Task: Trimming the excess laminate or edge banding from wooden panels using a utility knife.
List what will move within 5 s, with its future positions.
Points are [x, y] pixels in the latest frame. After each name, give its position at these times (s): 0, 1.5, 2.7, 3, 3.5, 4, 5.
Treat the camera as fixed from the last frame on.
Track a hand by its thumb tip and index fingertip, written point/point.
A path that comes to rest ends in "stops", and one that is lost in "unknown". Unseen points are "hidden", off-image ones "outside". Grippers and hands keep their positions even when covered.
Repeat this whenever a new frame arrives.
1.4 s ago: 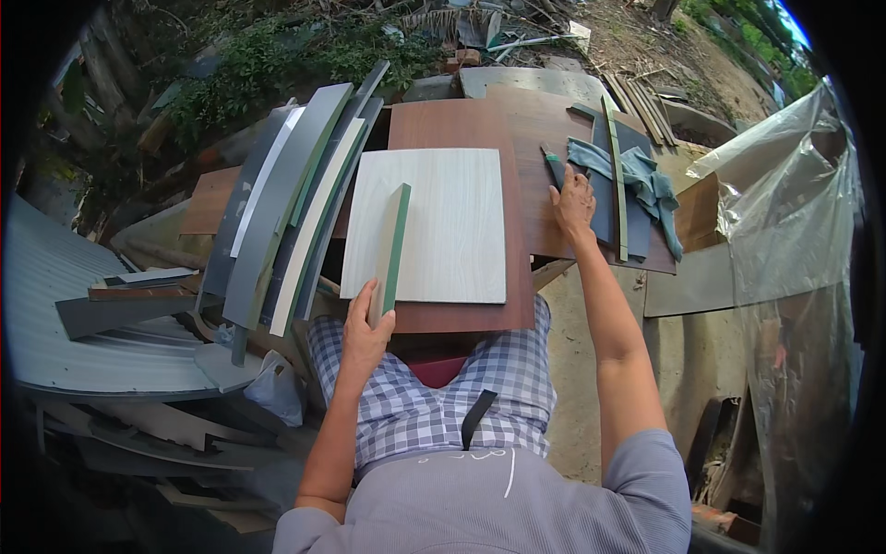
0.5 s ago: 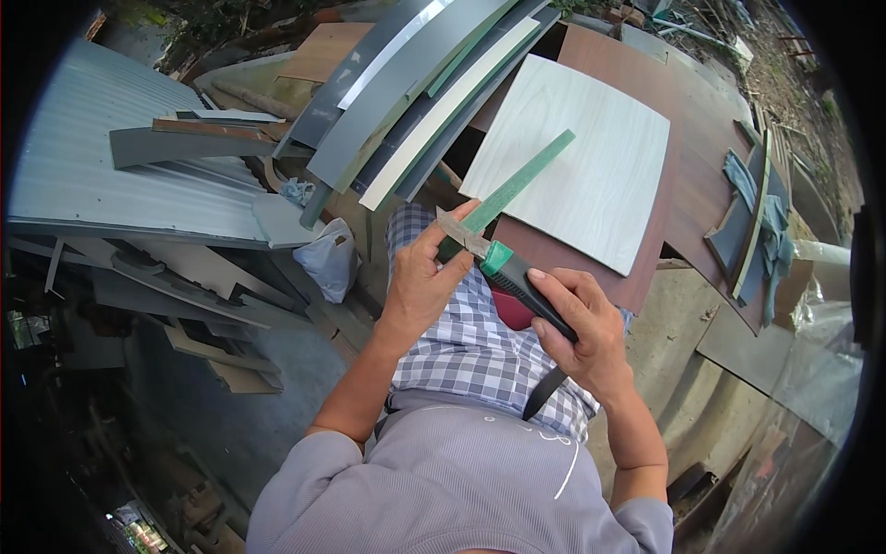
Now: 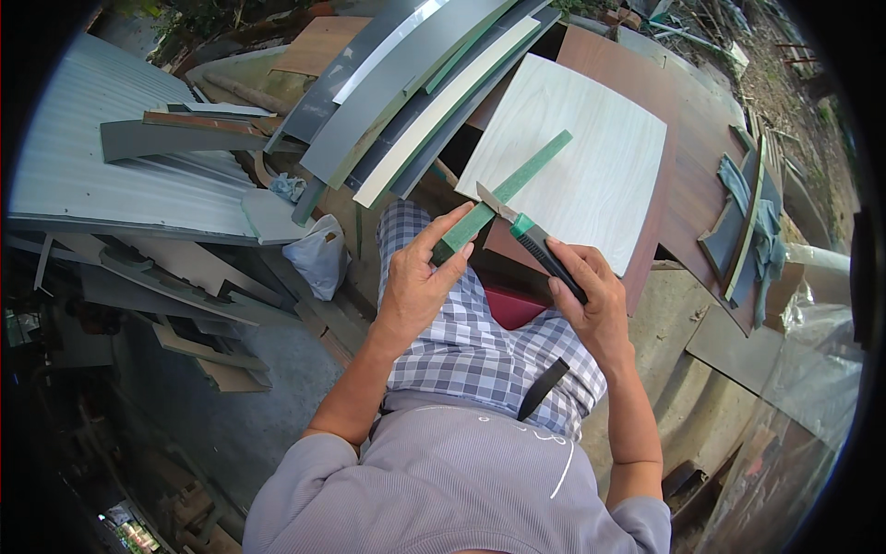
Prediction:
green and black utility knife: [527, 234] [497, 312] [574, 182] [569, 176] [585, 180] [618, 185] [693, 297]
short cream strip with green edge: [505, 193] [494, 218] [492, 231] [490, 227] [494, 227] [519, 209] [679, 187]
left hand: [470, 248]/[467, 206] [446, 247]/[465, 228] [447, 258]/[471, 241] [450, 256]/[473, 242] [452, 256]/[487, 257] [462, 267]/[456, 243] [640, 201]/[639, 198]
right hand: [550, 284]/[552, 239] [522, 353]/[513, 319] [584, 212]/[585, 185] [579, 208]/[581, 182] [592, 210]/[599, 188] [646, 228]/[640, 203] [692, 321]/[692, 303]

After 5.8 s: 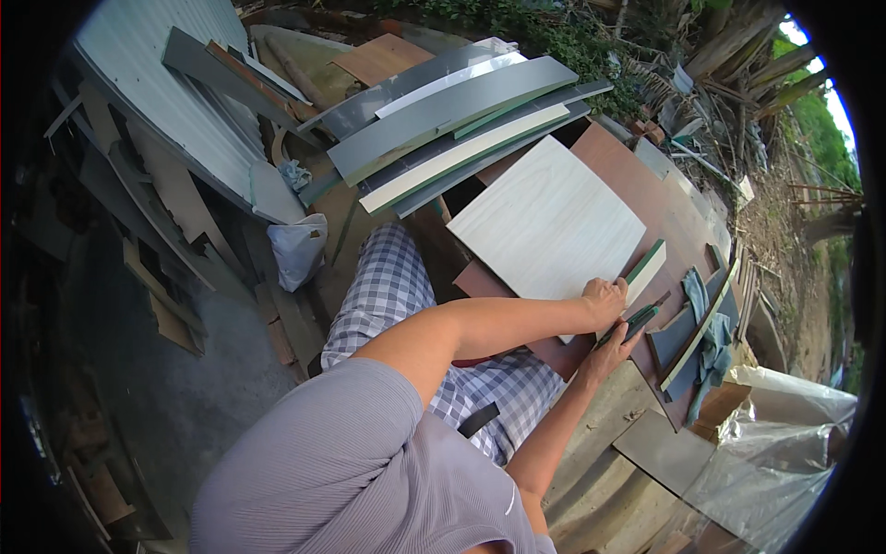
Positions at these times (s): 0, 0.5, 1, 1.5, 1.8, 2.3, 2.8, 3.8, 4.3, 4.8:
green and black utility knife: [637, 320] [647, 298] [626, 282] [602, 278] [608, 285] [580, 297] [547, 281] [560, 238] [629, 221] [648, 233]
short cream strip with green edge: [637, 280] [630, 259] stops
long cream strip with green edge: [462, 154] [462, 154] [466, 156] [468, 150] [469, 151] [511, 188] [529, 208] [521, 211] [516, 209] [501, 228]
left hand: [624, 309]/[616, 283] [392, 213]/[401, 238] [371, 199]/[382, 204] [377, 186]/[379, 180] [351, 163]/[360, 158] [392, 188]/[400, 180] [442, 230]/[442, 199] [428, 242]/[425, 211] [415, 237]/[413, 211] [393, 260]/[392, 240]
right hand: [627, 322]/[640, 315] [630, 306]/[644, 300] [615, 307]/[634, 291] [603, 311]/[616, 288] [603, 316]/[618, 295] [597, 328]/[599, 301] [553, 326]/[566, 289] [575, 283]/[576, 246] [633, 250]/[637, 223] [639, 253]/[661, 235]

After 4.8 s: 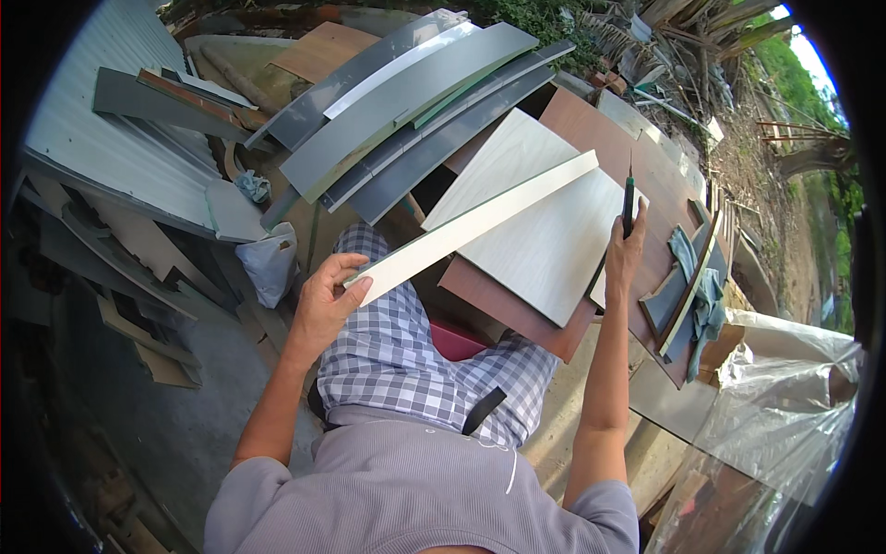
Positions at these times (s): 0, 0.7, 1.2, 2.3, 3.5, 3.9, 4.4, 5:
green and black utility knife: [629, 198] [409, 357] [475, 288] [623, 238] [618, 263] [619, 265] [655, 308] [574, 219]
long cream strip with green edge: [475, 222] [442, 255] [453, 251] [543, 253] [632, 255] stops
left hand: [367, 279]/[362, 257] [393, 288]/[417, 277] [386, 292]/[415, 284] [447, 319]/[459, 298] [358, 165]/[339, 137] [286, 184]/[290, 188] [296, 169]/[317, 181] [350, 191]/[349, 181]
right hand: [621, 220]/[642, 199] [429, 389]/[412, 358] [484, 326]/[481, 292] [609, 245]/[606, 243] [607, 273]/[629, 266] [609, 273]/[631, 266] [641, 300]/[650, 287] [555, 218]/[553, 216]

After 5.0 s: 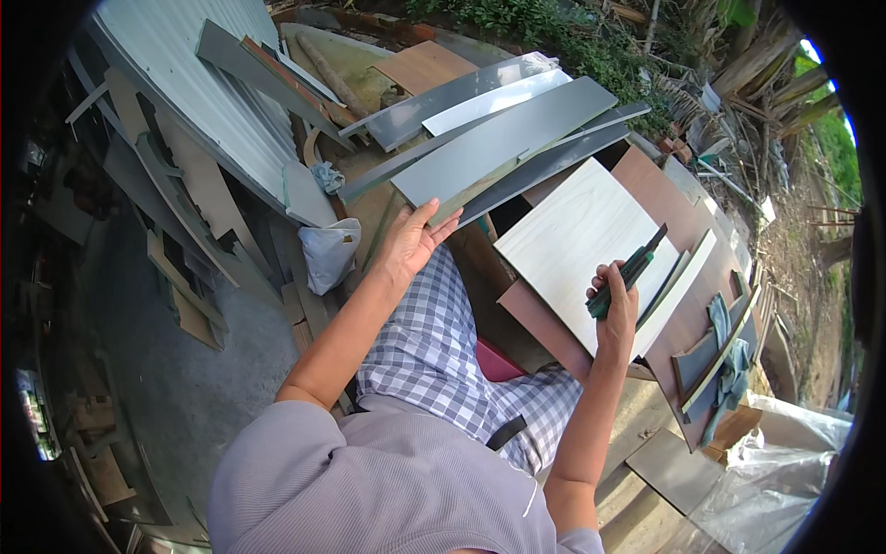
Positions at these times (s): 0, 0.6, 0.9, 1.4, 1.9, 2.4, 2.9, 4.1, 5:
green and black utility knife: [631, 269] [581, 191] [574, 194] [586, 256] [597, 275] [516, 302] [661, 232] [631, 303] [494, 353]
wide grey panel with olive edge: [501, 147] [540, 164] [529, 177] [558, 222] [556, 228] [571, 239] [575, 224] [542, 240] [538, 258]
left hand: [438, 199]/[436, 191] [473, 233]/[483, 231] [460, 256]/[459, 241] [472, 286]/[469, 265] [468, 281]/[464, 250] [465, 292]/[478, 252] [446, 290]/[457, 251] [444, 296]/[445, 278] [455, 303]/[460, 287]
right hand: [614, 265]/[612, 263] [572, 161]/[566, 163] [562, 177]/[558, 176] [589, 237]/[577, 230] [577, 324]/[621, 272] [525, 366]/[536, 295] [662, 261]/[670, 225] [619, 325]/[637, 304] [490, 384]/[505, 346]

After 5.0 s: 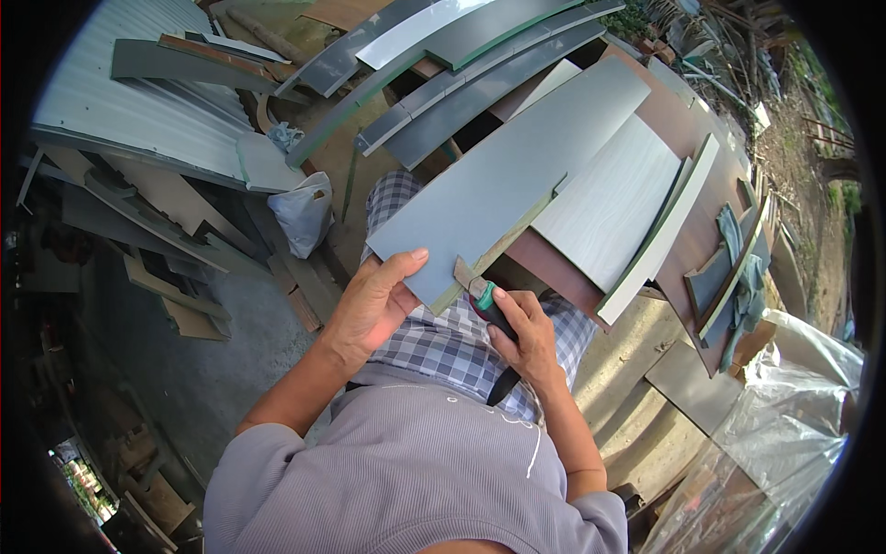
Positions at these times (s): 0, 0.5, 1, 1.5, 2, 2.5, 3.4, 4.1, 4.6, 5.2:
green and black utility knife: [483, 296] [547, 245] [553, 240] [559, 183] [628, 115] [670, 125] [695, 229] [690, 219] [682, 206] [667, 199]
wide grey panel with olive edge: [515, 180] [518, 178] [507, 187] [497, 178] [495, 164] [502, 172] [590, 183] [636, 207] [625, 208] [625, 208]
left hand: [421, 253]/[428, 229] [419, 257]/[426, 232] [373, 272]/[396, 249] [342, 269]/[376, 252] [336, 266]/[368, 252] [361, 277]/[380, 255] [497, 282]/[507, 271] [549, 290]/[557, 286] [348, 113]/[328, 100] [342, 133]/[319, 127]
right hand: [486, 330]/[493, 288] [538, 275]/[559, 237] [540, 268]/[564, 233] [548, 214]/[573, 177] [622, 133]/[636, 116] [664, 128]/[666, 125] [686, 236]/[699, 228] [680, 224]/[695, 216] [672, 219]/[693, 213] [657, 211]/[683, 204]

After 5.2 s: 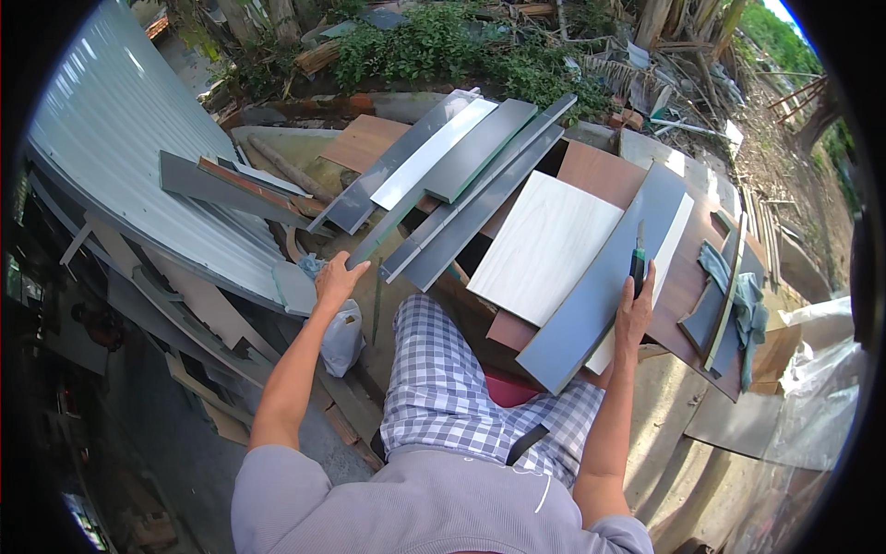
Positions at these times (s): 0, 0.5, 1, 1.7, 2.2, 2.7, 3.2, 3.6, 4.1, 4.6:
green and black utility knife: [638, 263] [637, 263] [634, 275] [555, 305] [618, 234] [648, 176] [653, 204] [510, 186] [499, 316] [563, 313]
notched grey panel with green edge: [443, 180] [476, 214] [528, 283] [525, 288] [529, 285] [530, 281] [530, 281] [517, 293] [529, 283] [528, 287]
left hand: [366, 264]/[347, 260] [385, 336]/[374, 340] [433, 384]/[419, 394] [430, 389]/[413, 399] [427, 390]/[410, 399] [424, 390]/[410, 398] [431, 384]/[427, 387] [438, 384]/[432, 390] [445, 385]/[440, 394] [445, 387]/[442, 397]
right hand: [631, 277]/[654, 261] [629, 279]/[653, 264] [628, 291]/[647, 270] [570, 331]/[565, 299] [626, 254]/[626, 229] [653, 187]/[655, 177] [660, 186]/[657, 203] [543, 195]/[520, 148] [540, 339]/[497, 298] [575, 340]/[568, 301]

